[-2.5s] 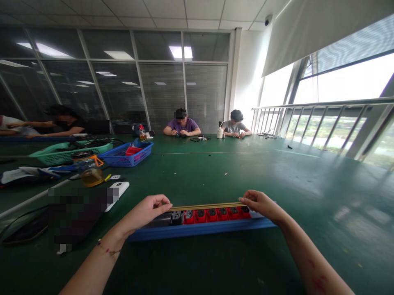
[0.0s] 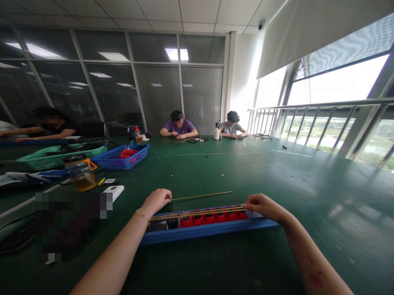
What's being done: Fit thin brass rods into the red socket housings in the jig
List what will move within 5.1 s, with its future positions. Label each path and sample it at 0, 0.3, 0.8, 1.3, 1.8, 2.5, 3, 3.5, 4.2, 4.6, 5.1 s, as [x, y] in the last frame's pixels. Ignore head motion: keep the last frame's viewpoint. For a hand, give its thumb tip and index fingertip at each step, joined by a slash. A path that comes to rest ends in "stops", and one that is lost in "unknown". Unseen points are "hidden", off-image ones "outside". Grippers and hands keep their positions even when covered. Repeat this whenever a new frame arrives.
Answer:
thin brass rod: [200, 210] [212, 202] [235, 191] [209, 199] [206, 198] [206, 198] [206, 198] [206, 198] [206, 198] [204, 199] [202, 190]
thin brass rod: [201, 213] [201, 213] [201, 213] [201, 213] [201, 213] [203, 214] [226, 200] [221, 196] [207, 202] [204, 200] [202, 191]
left hand: [170, 200]/[171, 201] [172, 201]/[174, 202] [172, 201]/[174, 202] [177, 200]/[175, 201] [175, 201]/[174, 203] [172, 202]/[173, 203] [171, 202]/[173, 203] [174, 201]/[173, 202] [173, 202]/[175, 201] [173, 200]/[175, 203] [171, 194]/[175, 193]
right hand: [244, 206]/[248, 210] [258, 185]/[260, 193] [275, 178]/[274, 184] [241, 193]/[242, 195] [240, 193]/[235, 189] [247, 211]/[249, 213] [271, 180]/[271, 187] [257, 185]/[258, 193] [240, 197]/[237, 192] [234, 196]/[230, 197] [235, 191]/[232, 191]

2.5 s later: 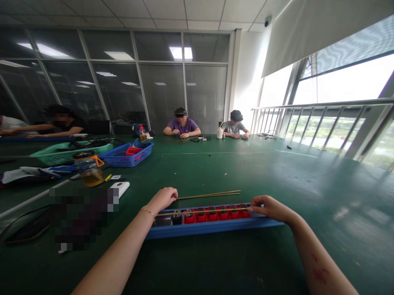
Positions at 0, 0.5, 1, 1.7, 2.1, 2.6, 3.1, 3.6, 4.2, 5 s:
thin brass rod: [208, 194] [209, 196] [209, 196] [209, 196] [207, 196] [206, 187] [209, 204] [208, 206] [208, 206] [198, 181]
thin brass rod: [209, 195] [209, 195] [209, 195] [209, 197] [207, 197] [206, 188] [209, 205] [208, 207] [208, 208] [202, 208]
thin brass rod: [206, 211] [230, 199] [224, 194] [210, 200] [207, 198] [206, 189] [209, 206] [208, 209] [208, 210] [204, 211]
left hand: [176, 199]/[177, 200] [175, 199]/[177, 200] [178, 199]/[177, 199] [177, 199]/[179, 198] [177, 197]/[179, 200] [176, 192]/[179, 191] [181, 203]/[181, 206] [180, 206]/[179, 207] [178, 207]/[178, 209] [158, 188]/[159, 185]
right hand: [251, 209]/[252, 212] [275, 179]/[275, 186] [261, 185]/[261, 192] [243, 196]/[240, 191] [237, 195]/[233, 195] [238, 190]/[235, 190] [241, 198]/[243, 202] [239, 201]/[243, 204] [241, 202]/[241, 204] [243, 203]/[243, 204]

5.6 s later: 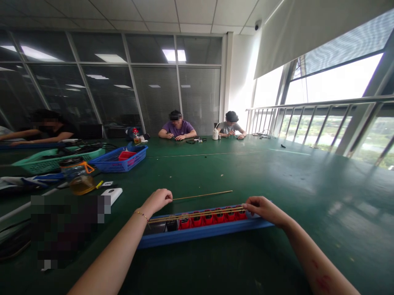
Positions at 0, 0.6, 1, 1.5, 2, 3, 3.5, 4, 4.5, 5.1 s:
thin brass rod: [201, 195] [202, 196] [204, 196] [203, 197] [205, 197] [204, 197] [206, 196] [205, 196] [206, 194] [208, 191]
thin brass rod: [198, 211] [236, 191] [218, 193] [207, 198] [207, 198] [207, 198] [207, 198] [207, 198] [206, 195] [208, 191]
thin brass rod: [198, 216] [198, 216] [198, 216] [198, 216] [200, 215] [235, 184] [218, 195] [207, 198] [206, 197] [208, 193]
right hand: [244, 206]/[246, 212] [280, 179]/[279, 188] [253, 184]/[254, 190] [235, 190]/[235, 188] [243, 211]/[246, 212] [270, 174]/[272, 183] [251, 184]/[254, 189] [237, 194]/[234, 189] [238, 193]/[235, 191] [244, 179]/[238, 179]

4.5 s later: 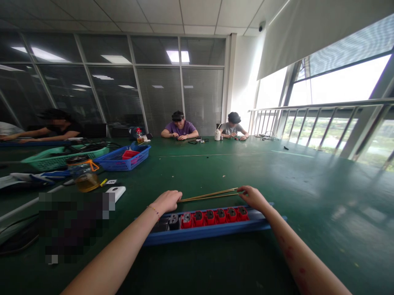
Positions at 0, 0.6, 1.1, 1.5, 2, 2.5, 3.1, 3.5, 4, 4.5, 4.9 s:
thin brass rod: [208, 194] [211, 191] [211, 196] [209, 194] [205, 201] [206, 202] [205, 210] [204, 211] [203, 211] [198, 194] [203, 199]
thin brass rod: [208, 196] [211, 192] [210, 198] [209, 195] [205, 201] [206, 203] [205, 211] [204, 212] stops
thin brass rod: [208, 197] [211, 194] [209, 204] [209, 199] [205, 202] [206, 205] [205, 214] stops
left hand: [175, 203]/[179, 204] [173, 196]/[173, 204] [173, 199]/[173, 207] [172, 200]/[174, 205] [174, 206]/[176, 209] [174, 201]/[176, 205] [177, 212]/[174, 213] [176, 212]/[174, 215] [174, 213]/[172, 217] [159, 188]/[160, 186] [173, 199]/[173, 201]
right hand: [241, 194]/[237, 192] [247, 180]/[241, 180] [243, 178]/[235, 187] [241, 182]/[240, 193] [241, 197]/[244, 204] [240, 193]/[242, 199] [239, 206]/[244, 207] [239, 207]/[241, 207] [240, 207]/[240, 208] [244, 208]/[244, 206] [246, 208]/[248, 212]

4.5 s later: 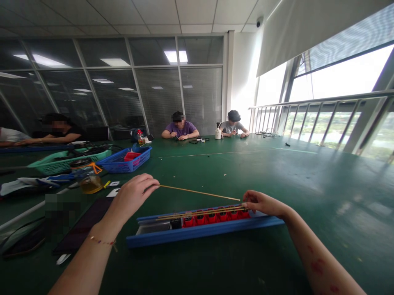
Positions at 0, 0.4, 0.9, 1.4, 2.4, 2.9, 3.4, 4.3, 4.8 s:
thin brass rod: [198, 193] [204, 198] [203, 198] [204, 198] [205, 198] [205, 198] [205, 198] [206, 198] [201, 199]
thin brass rod: [202, 211] [203, 210] [226, 185] [224, 197] [207, 200] [207, 200] [207, 200] [206, 199] [201, 200]
thin brass rod: [203, 214] [203, 214] [203, 214] [203, 214] [204, 215] [205, 206] [224, 198] [207, 203] [201, 201]
left hand: [160, 188]/[161, 187] [174, 198]/[174, 200] [175, 204]/[174, 206] [175, 204]/[177, 205] [177, 204]/[176, 204] [177, 203]/[176, 204] [177, 203]/[176, 204] [178, 205]/[176, 205] [177, 215]/[178, 203]
right hand: [245, 205]/[245, 204] [247, 205]/[249, 210] [265, 178]/[269, 189] [259, 184]/[261, 193] [241, 206]/[243, 206] [247, 186]/[246, 188] [267, 180]/[266, 180] [236, 192]/[236, 191] [233, 211]/[223, 195]

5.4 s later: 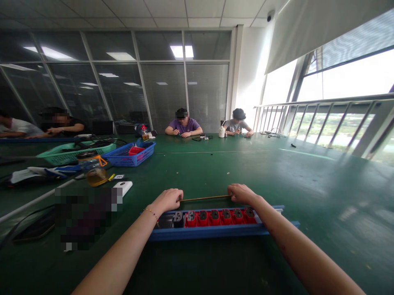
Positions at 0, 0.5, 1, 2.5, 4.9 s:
thin brass rod: [206, 197] [206, 196] [209, 186] [215, 209] [211, 218]
thin brass rod: [206, 198] [206, 197] [209, 186] [215, 210] [208, 222]
thin brass rod: [206, 199] [206, 198] [209, 187] [215, 213] [212, 224]
left hand: [177, 201]/[181, 202] [179, 198]/[181, 200] [181, 193]/[182, 194] [184, 198]/[187, 201] unknown
right hand: [235, 197]/[230, 195] [235, 196]/[230, 194] [237, 185]/[233, 184] [246, 200]/[246, 203] unknown

